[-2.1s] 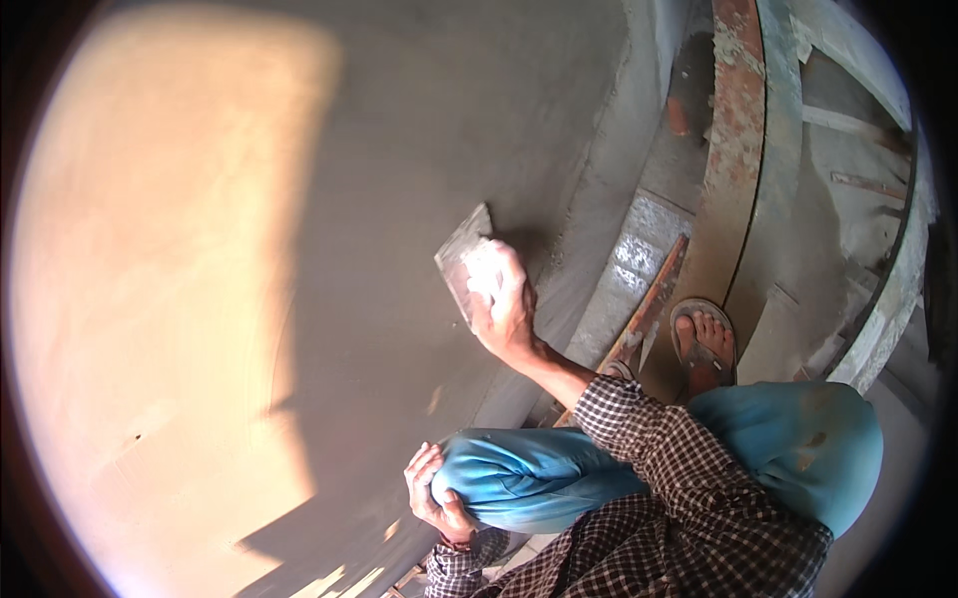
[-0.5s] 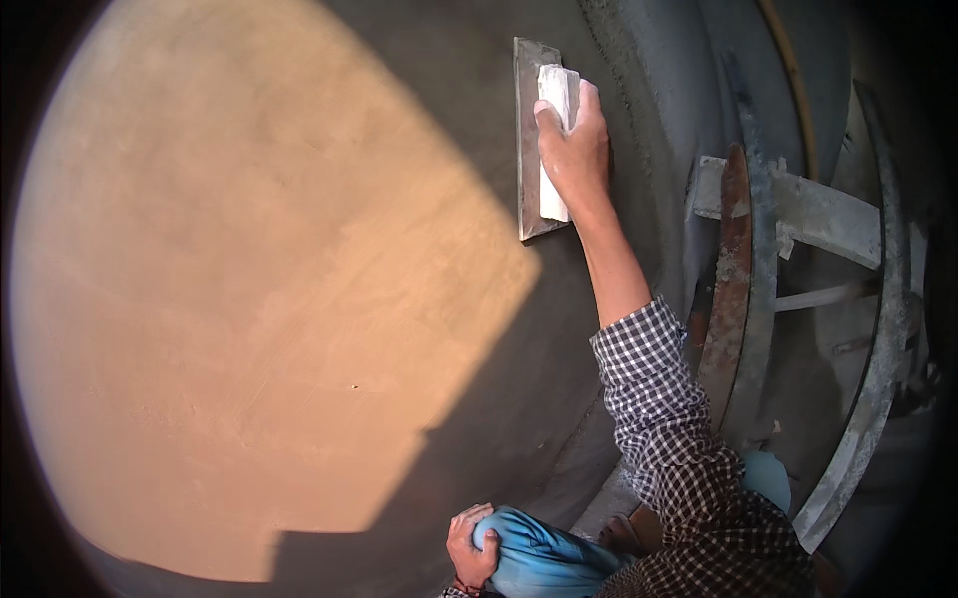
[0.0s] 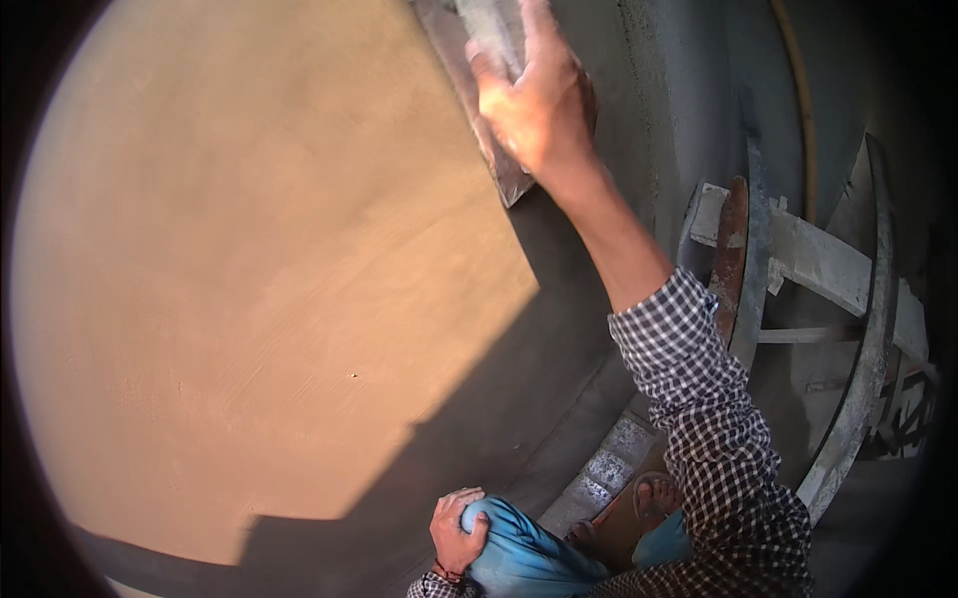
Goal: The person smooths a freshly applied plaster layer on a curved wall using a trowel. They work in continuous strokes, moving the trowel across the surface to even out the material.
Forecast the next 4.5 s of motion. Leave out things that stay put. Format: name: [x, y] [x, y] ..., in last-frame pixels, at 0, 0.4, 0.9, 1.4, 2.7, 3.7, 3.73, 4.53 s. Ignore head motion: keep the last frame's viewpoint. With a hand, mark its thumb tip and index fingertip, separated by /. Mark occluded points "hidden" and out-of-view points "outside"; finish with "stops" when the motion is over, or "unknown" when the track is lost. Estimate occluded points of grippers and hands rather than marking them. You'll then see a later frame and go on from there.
rectangular plastering trowel with white handle: [486, 75] [434, 133] [393, 241] [457, 147] [553, 206] [150, 202] [176, 188] [336, 93]
left hand: [481, 514]/[480, 497] [487, 524]/[487, 505] [523, 505]/[527, 478] [536, 511]/[544, 493] [530, 531]/[535, 507] [531, 531]/[540, 508] [533, 532]/[543, 509] [527, 534]/[534, 509]
right hand: [469, 84]/[497, 37] [426, 144]/[439, 93] [443, 274]/[438, 238] [460, 164]/[446, 93] [557, 202]/[554, 138] [95, 185]/[83, 162] [98, 173]/[97, 139] [294, 29]/[286, 11]

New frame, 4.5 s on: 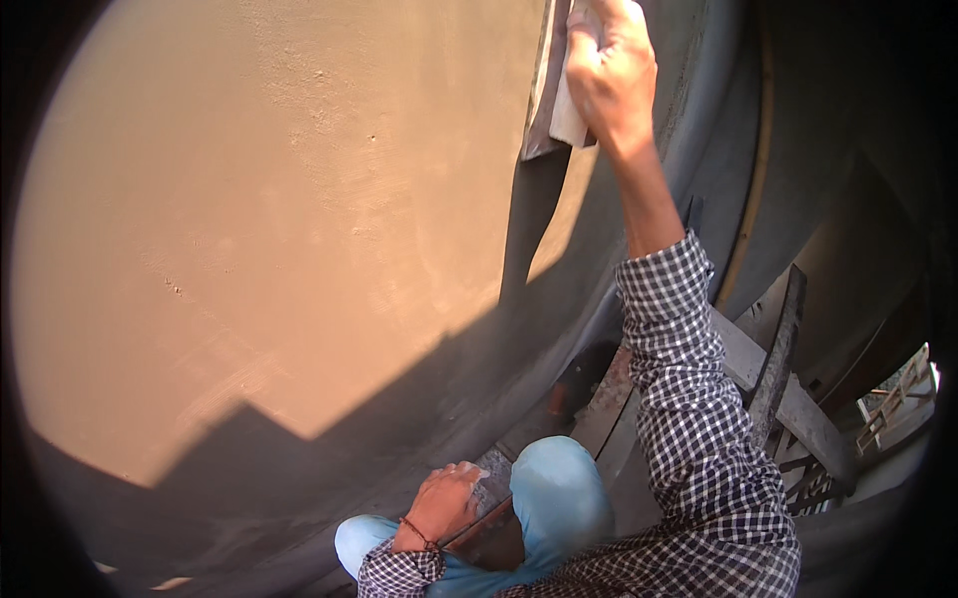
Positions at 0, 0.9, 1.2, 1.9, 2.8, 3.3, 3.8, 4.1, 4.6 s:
rectangular plastering trowel with white handle: [560, 72] [504, 206] [549, 149] [583, 180] [523, 190] [475, 294] [514, 331] [537, 247] [501, 378]
left hand: [473, 498]/[481, 473] [451, 499]/[464, 478] [454, 501]/[465, 482] [462, 502]/[469, 482] [419, 506]/[434, 484] [400, 516]/[409, 495] [427, 522]/[438, 497] [419, 530]/[431, 508] [401, 533]/[412, 513]
right hand: [579, 24]/[573, 6] [509, 226]/[499, 186] [554, 153]/[560, 107] [586, 167]/[601, 129] [524, 215]/[528, 173] [477, 313]/[483, 289] [511, 334]/[517, 315] [566, 199]/[583, 163] [508, 366]/[532, 346]

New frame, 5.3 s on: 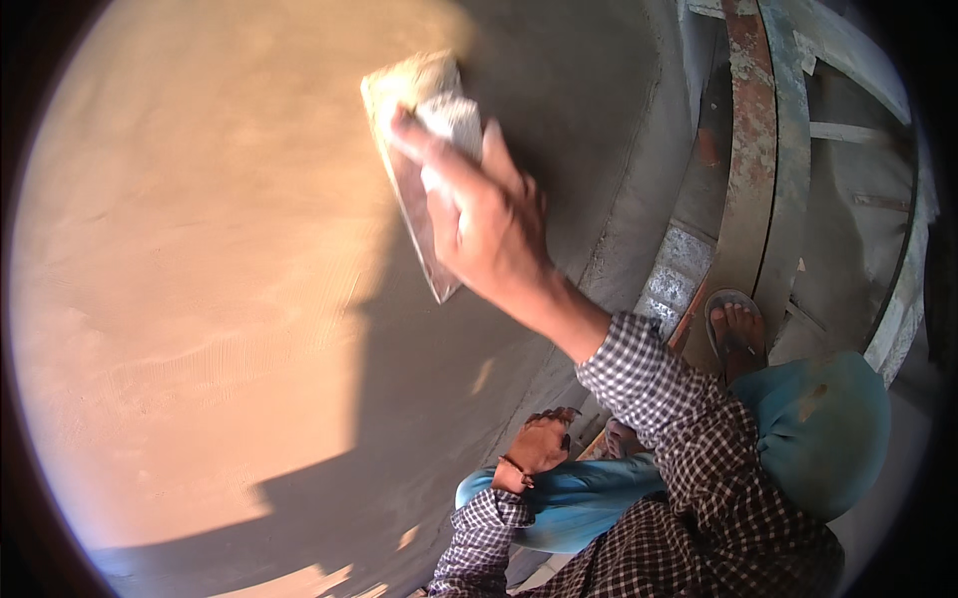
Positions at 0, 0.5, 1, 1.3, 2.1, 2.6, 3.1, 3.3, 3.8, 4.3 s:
rectangular plastering trowel with white handle: [425, 166] [409, 255] [554, 231] [502, 212] [481, 242] [509, 242] [487, 253] [558, 253] [550, 254] [570, 177]
left hand: [560, 448]/[569, 415] [590, 441]/[601, 422] [598, 443]/[612, 421] [597, 444]/[602, 429] [598, 440]/[610, 418] [604, 436]/[613, 414] [613, 445]/[626, 419] stops
right hand: [434, 183]/[393, 116] [425, 287]/[369, 269] [554, 228]/[548, 182] [498, 221]/[486, 171] [489, 258]/[462, 221] [511, 249]/[487, 206] [482, 268]/[471, 218] [566, 233]/[578, 194] [550, 247]/[561, 204] [575, 159]/[584, 115]

